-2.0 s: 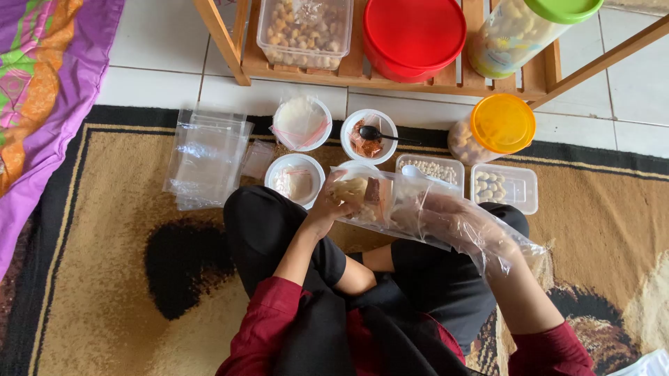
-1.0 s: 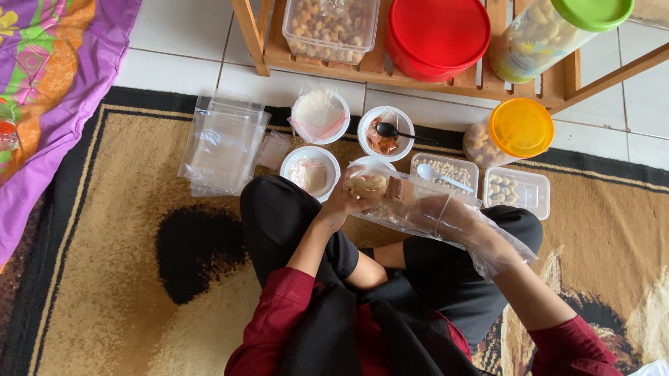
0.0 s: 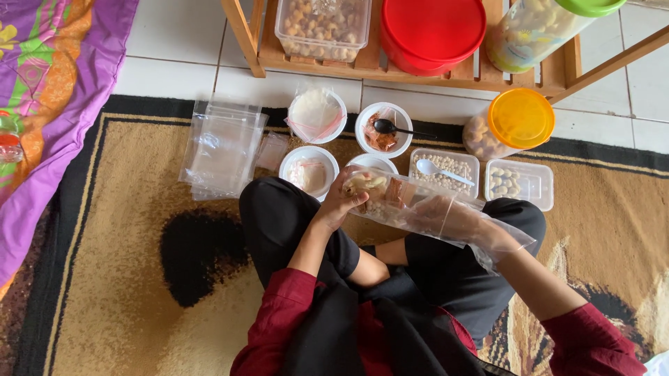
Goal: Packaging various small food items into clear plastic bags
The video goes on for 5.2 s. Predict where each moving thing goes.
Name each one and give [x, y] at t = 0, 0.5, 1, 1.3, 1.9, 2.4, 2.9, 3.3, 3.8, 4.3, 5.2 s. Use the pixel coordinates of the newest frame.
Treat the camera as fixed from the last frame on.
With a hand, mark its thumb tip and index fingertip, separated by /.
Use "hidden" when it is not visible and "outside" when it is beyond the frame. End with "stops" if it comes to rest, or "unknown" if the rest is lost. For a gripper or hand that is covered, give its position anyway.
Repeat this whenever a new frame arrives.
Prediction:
large clear zip bag of snacks: [408, 205] [409, 205] [388, 173] [429, 184] [413, 212] [431, 225] [444, 234] [442, 233] [433, 244] [427, 239] [421, 242]
left hand: [368, 196]/[360, 168] [370, 196]/[362, 169] [348, 182]/[345, 163] [393, 205]/[375, 192] [405, 201]/[397, 196] [400, 210]/[400, 210] [414, 221]/[417, 223] [444, 227]/[441, 225] [419, 232]/[421, 243] [405, 230]/[407, 240] [403, 223]/[398, 230]
right hand: [406, 226]/[404, 230] [414, 223]/[411, 228] [519, 186]/[520, 154] [439, 181]/[450, 177] [449, 195]/[456, 196] [480, 216]/[472, 214] [470, 225]/[473, 225] [444, 230]/[460, 214] [440, 225]/[463, 198] [436, 226]/[441, 230] [443, 233]/[448, 234]

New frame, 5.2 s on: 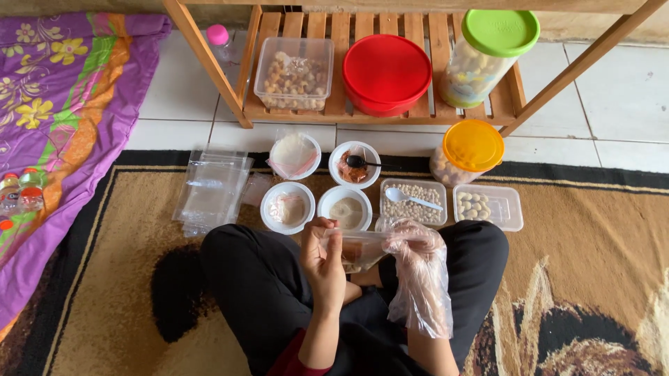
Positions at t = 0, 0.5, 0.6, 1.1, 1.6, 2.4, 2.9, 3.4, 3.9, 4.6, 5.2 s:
large clear zip bag of snacks: [361, 249] [383, 241] [384, 234] [377, 207] [339, 183] [336, 185] outside outside outside hidden hidden
left hand: [340, 231]/[339, 238] [392, 246]/[381, 239] [389, 239]/[381, 236] [345, 197]/[335, 177] [362, 202]/[312, 175] [347, 189]/[309, 187] outside outside outside [257, 157]/[254, 155] [297, 202]/[275, 193]
right hand: [381, 240]/[388, 242] [397, 250]/[395, 245] [397, 240]/[393, 239] [414, 195]/[410, 192] [367, 198]/[355, 196] [398, 194]/[400, 170] [424, 189]/[421, 181] [413, 209]/[410, 190] [416, 186]/[414, 188] [412, 205]/[404, 197] [395, 213]/[385, 207]

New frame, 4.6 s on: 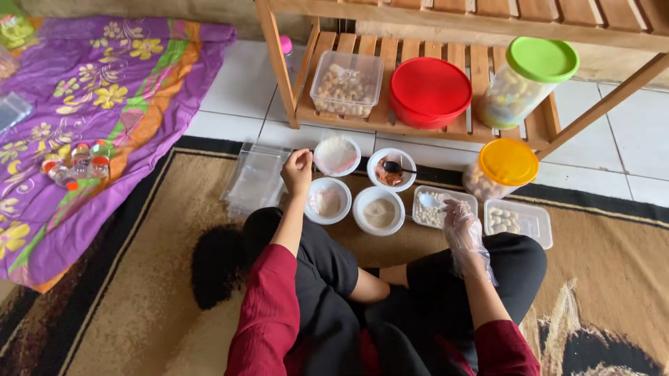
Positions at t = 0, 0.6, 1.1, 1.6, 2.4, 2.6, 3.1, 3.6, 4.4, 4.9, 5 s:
small clear plastic sachet: hidden hidden hidden [335, 191] [386, 211] [383, 212] [373, 201] [358, 193] [367, 203] [376, 208] [376, 210]
clear plastic spoon: [397, 216] [397, 216] [397, 216] [397, 216] hidden hidden hidden [401, 212] [404, 202] [398, 204] [394, 204]
left hand: [311, 151]/[308, 149] [337, 199]/[317, 189] [326, 183]/[324, 184] [336, 192]/[334, 190] [395, 226]/[394, 194] [394, 225]/[392, 195] [381, 209]/[374, 189] [369, 198]/[355, 180] [375, 211]/[368, 190] [383, 218]/[379, 198] [384, 219]/[381, 197]
right hand: [449, 210]/[442, 201] [432, 216]/[423, 209] [429, 211]/[420, 205] [419, 203]/[415, 196] [391, 214]/[390, 203] [389, 219]/[387, 209] [415, 206]/[408, 200] [402, 211]/[403, 203] [423, 203]/[425, 201] [404, 200]/[406, 200] [402, 195]/[399, 205]

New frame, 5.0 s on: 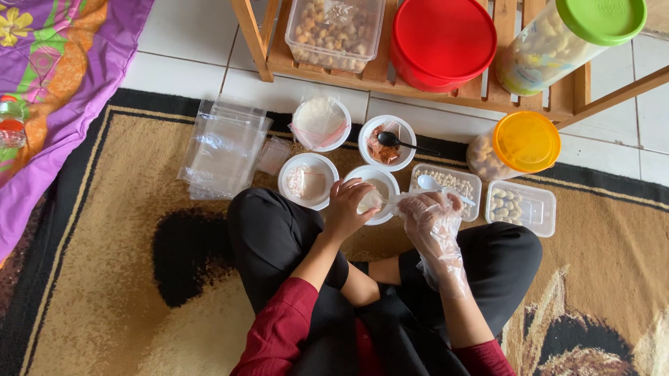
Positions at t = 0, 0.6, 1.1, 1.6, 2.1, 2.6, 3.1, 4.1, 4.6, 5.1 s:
small clear plastic sachet: [368, 201] [370, 201] [367, 200] [343, 187] [320, 172] [327, 173] [327, 172] [330, 177] stops
clear plastic spoon: [392, 202] [387, 202] [386, 206] [401, 186] [395, 202] [379, 199] [386, 203] [368, 207] stops
left hand: [377, 210]/[375, 187] [378, 209]/[376, 189] [374, 207]/[372, 187] [351, 195]/[341, 173] [328, 182]/[320, 158] [335, 182]/[327, 158] [335, 183]/[327, 160] [336, 186]/[329, 163] stops
right hand: [405, 202]/[400, 213] [396, 207]/[399, 207] [395, 216]/[396, 218] [417, 200]/[426, 206] [398, 216]/[405, 209] [384, 218]/[387, 213] [390, 215]/[396, 214] [370, 224]/[376, 231] [370, 221]/[364, 233] [371, 219]/[368, 225]

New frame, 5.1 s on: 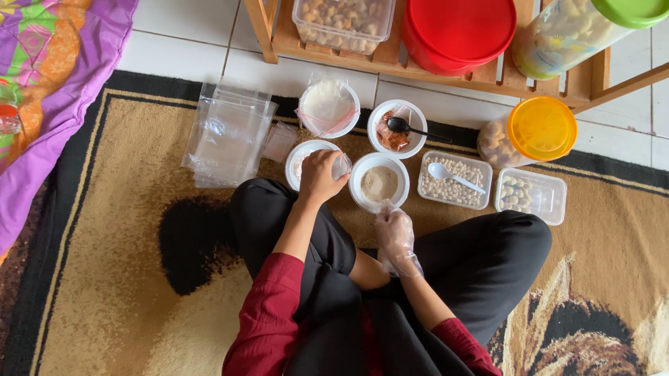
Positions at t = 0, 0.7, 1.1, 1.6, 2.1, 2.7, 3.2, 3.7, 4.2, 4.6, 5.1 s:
small clear plastic sachet: [341, 166] [350, 174] [364, 182] [370, 189] [353, 177] [361, 181] [358, 169] [355, 164] [353, 162] [353, 164] [358, 173]
clear plastic spoon: [378, 195] [385, 194] [391, 197] [386, 193] [394, 203] [383, 203] [391, 185] [389, 176] [383, 182] [384, 184] [399, 172]
left hand: [347, 176]/[341, 154] [354, 185]/[357, 168] [367, 195]/[373, 175] [381, 203]/[377, 180] [364, 185]/[356, 165] [373, 187]/[361, 165] [369, 176]/[357, 155] [366, 171]/[354, 151] [364, 171]/[352, 150] [363, 173]/[354, 153] [361, 182]/[360, 162]
right hand: [382, 208]/[379, 213] [399, 207]/[392, 208] [405, 208]/[405, 220] [391, 191]/[388, 188] [419, 202]/[421, 197] [395, 199]/[392, 200] [415, 183]/[411, 184] [406, 180]/[406, 175] [404, 180]/[402, 179] [405, 184]/[403, 184] [438, 173]/[430, 178]

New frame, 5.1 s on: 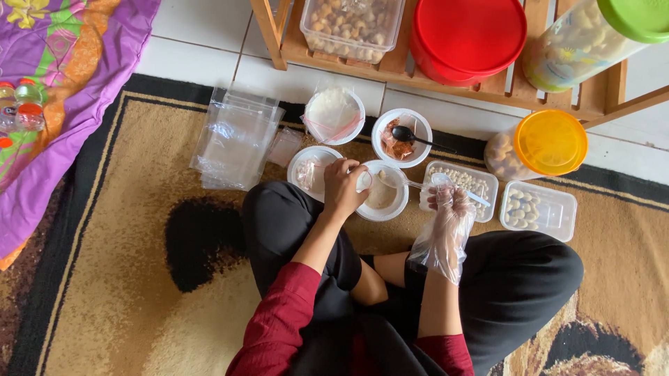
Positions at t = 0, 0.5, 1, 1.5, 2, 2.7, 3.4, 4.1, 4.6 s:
clear plastic spoon: [402, 182] [391, 185] [397, 187] [390, 191] [388, 197] [385, 195] [375, 208] [374, 209] [387, 201]
left hand: [366, 190]/[366, 170] [376, 193]/[372, 172] [369, 181]/[358, 163] stops
right hand: [442, 185]/[434, 189] [404, 188]/[399, 190] [419, 185]/[417, 186] [405, 195]/[400, 191] [408, 198]/[406, 197] [401, 204]/[396, 199] [371, 224]/[370, 223] [373, 223]/[378, 231] [395, 216]/[387, 216]

